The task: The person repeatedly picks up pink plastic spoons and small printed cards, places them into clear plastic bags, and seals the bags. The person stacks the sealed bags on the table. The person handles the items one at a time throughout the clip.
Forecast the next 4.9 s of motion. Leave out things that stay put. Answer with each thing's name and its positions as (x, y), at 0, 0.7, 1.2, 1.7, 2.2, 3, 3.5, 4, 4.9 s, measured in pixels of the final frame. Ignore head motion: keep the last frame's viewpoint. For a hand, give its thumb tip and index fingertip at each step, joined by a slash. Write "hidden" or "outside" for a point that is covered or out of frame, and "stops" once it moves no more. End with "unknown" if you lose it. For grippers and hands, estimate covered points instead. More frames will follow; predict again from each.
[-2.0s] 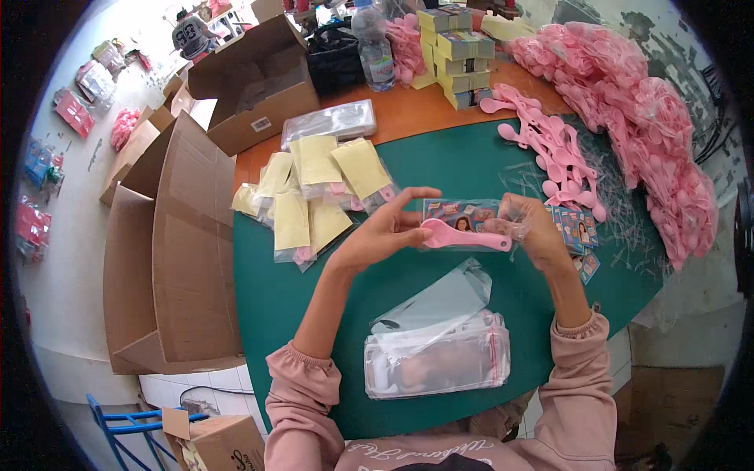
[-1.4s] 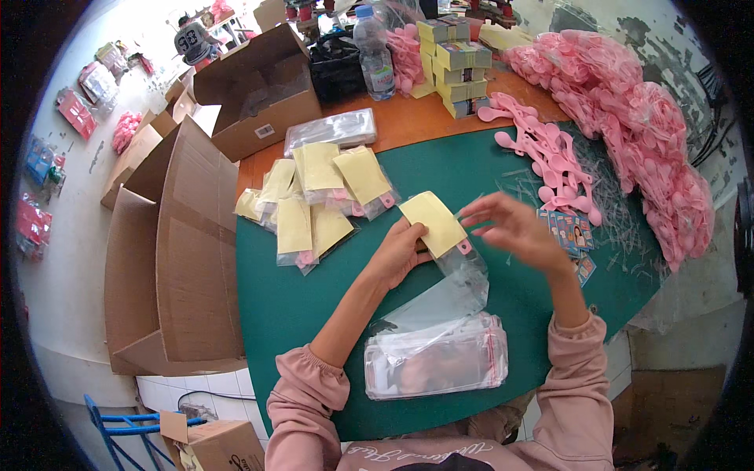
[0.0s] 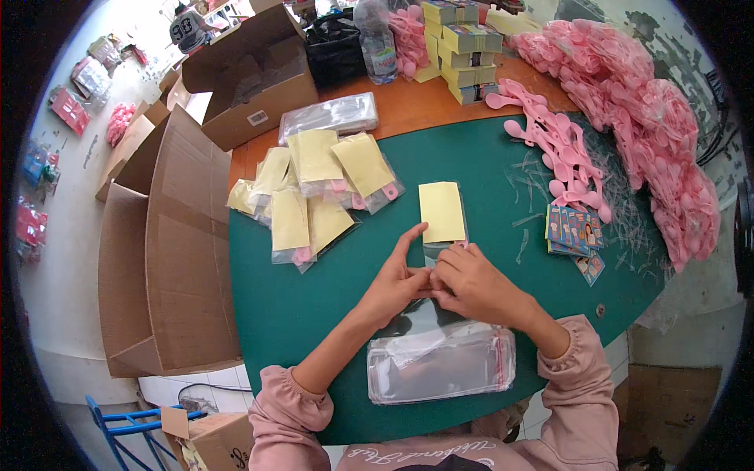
clear bag packed with spoon and card: (443, 220) (439, 215) (434, 221) (436, 219) (355, 170) stops
clear plastic bag: (421, 320) (421, 320) (421, 320) (421, 320) (421, 320) (437, 297) (431, 282) (437, 283) (315, 222)
pink plastic spoon: hidden hidden hidden hidden (570, 197) (495, 247) (487, 240) (470, 250) (330, 252)
left hand: (431, 265)/(425, 231) (422, 258)/(440, 251) (425, 258)/(420, 256) (425, 258)/(417, 242) (378, 234)/(373, 211) (448, 270)/(444, 256) (432, 248)/(424, 236) (448, 256)/(447, 238) (283, 232)/(335, 213)
right hand: (440, 291)/(443, 281) (469, 256)/(463, 240) (460, 244)/(459, 247) (460, 237)/(459, 225) (578, 198)/(573, 186) (512, 215)/(507, 206) (512, 209)/(511, 207) (500, 218)/(506, 209) (585, 224)/(594, 216)

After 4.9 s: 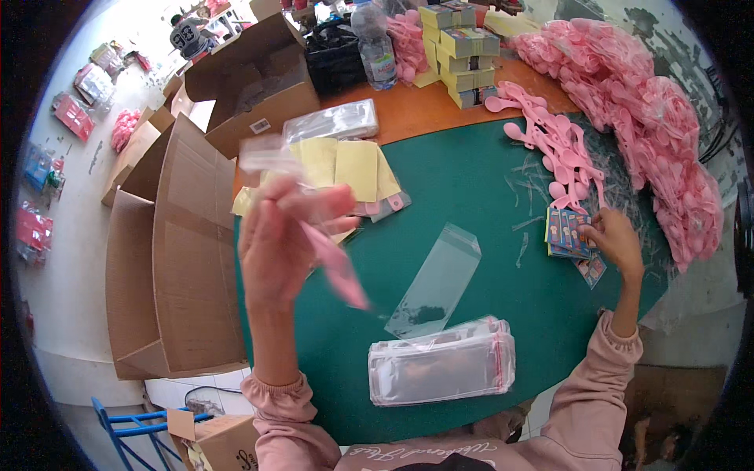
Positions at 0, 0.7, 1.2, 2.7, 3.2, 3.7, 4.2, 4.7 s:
clear plastic bag: (318, 230) (427, 275) (435, 276) (429, 282) (442, 282) (478, 228) (463, 207) (463, 208)
pink plastic spoon: (332, 259) (419, 283) (423, 288) (431, 290) (436, 292) (472, 235) hidden hidden
printed card with yellow back: (573, 231) (574, 215) (514, 224) (480, 267) (462, 276) (470, 219) (461, 196) (462, 197)
left hand: (286, 240)/(337, 221) (443, 244)/(458, 251) (457, 251)/(463, 255) (458, 263)/(459, 255) (447, 263)/(437, 232) (435, 241)/(430, 208) (438, 256)/(433, 220) (441, 251)/(438, 226)
right hand: (588, 226)/(597, 218) (586, 216)/(590, 204) (518, 226)/(512, 214) (491, 259)/(486, 247) (479, 263)/(469, 246) (492, 234)/(492, 223) (462, 263)/(460, 248) (458, 274)/(460, 261)

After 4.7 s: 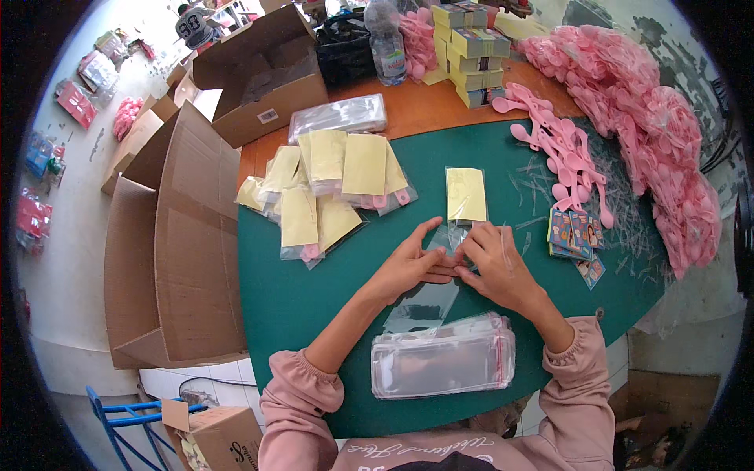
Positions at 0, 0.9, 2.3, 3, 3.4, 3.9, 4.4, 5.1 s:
clear plastic bag: (467, 205) (466, 210) (462, 205) (462, 205) (462, 205) (460, 211) (444, 229) (436, 239)
pink plastic spoon: hidden (471, 233) hidden (460, 232) (460, 232) (462, 236) (462, 248) (452, 263)
printed card with yellow back: (467, 194) (467, 199) (464, 195) (464, 195) (464, 195) (463, 201) (441, 220) (435, 230)
left hand: (444, 247)/(441, 223) (450, 255)/(454, 248) (486, 255)/(485, 245) (470, 273)/(462, 232) (443, 268)/(439, 242) (452, 279)/(456, 270) (431, 284)/(437, 271) (431, 288)/(427, 276)
right hand: (460, 271)/(462, 258) (625, 137)/(618, 142) (471, 293)/(461, 280) (472, 308)/(461, 278) (615, 251)/(607, 255) (486, 268)/(483, 239) (469, 271)/(471, 259) (466, 276)/(469, 271)

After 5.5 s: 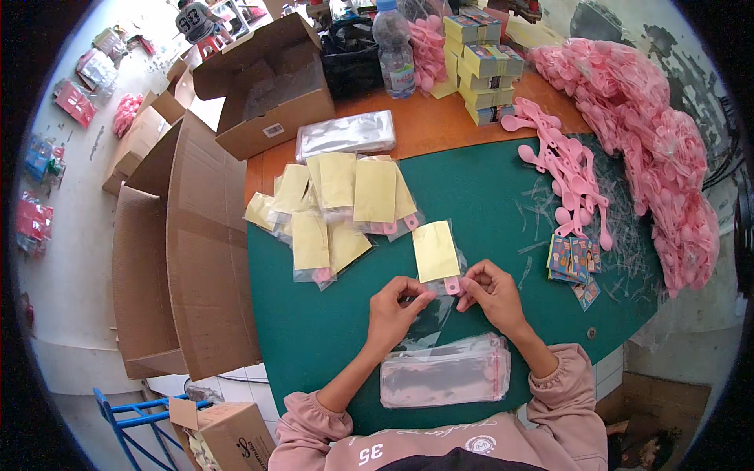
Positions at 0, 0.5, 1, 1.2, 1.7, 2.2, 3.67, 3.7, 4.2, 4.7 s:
clear plastic bag: (437, 259) (430, 261) (339, 204) (313, 195) stops
printed card with yellow back: (435, 251) (429, 253) (337, 197) (313, 187) stops
clear plastic bag: (431, 313) (431, 313) (431, 313) (431, 313) (438, 295) (432, 305) (432, 308) (432, 307) (445, 304) (447, 361)
pink plastic spoon: hidden hidden hidden hidden (567, 223) (559, 213) (454, 289) (455, 286) (439, 310) hidden
left hand: (431, 295)/(422, 292) (420, 285)/(410, 290) (344, 251)/(342, 223) (331, 234)/(313, 202) (435, 275)/(425, 240) (443, 274)/(445, 273) (453, 277)/(458, 268) (451, 276)/(456, 270) (456, 280)/(470, 284) (431, 332)/(456, 340)
right hand: (464, 281)/(465, 280) (458, 282)/(452, 271) (471, 277)/(459, 270) (476, 274)/(466, 266) (578, 227)/(576, 218) (564, 216)/(566, 207) (483, 259)/(477, 251) (484, 258)/(477, 249) (571, 282)/(559, 275) (583, 254)/(593, 229)

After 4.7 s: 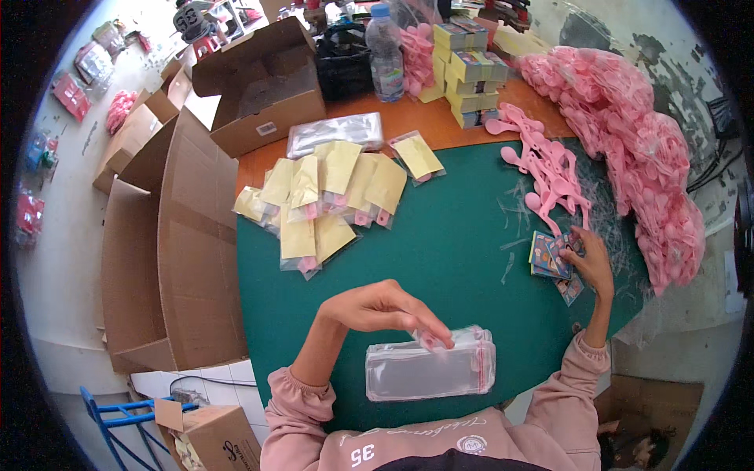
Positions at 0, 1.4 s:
clear plastic bag: (434, 339) (423, 304)
printed card with yellow back: (551, 253) (501, 258)
left hand: (417, 318)/(441, 327) (443, 285)/(447, 286)
right hand: (566, 252)/(575, 228) (528, 255)/(523, 248)

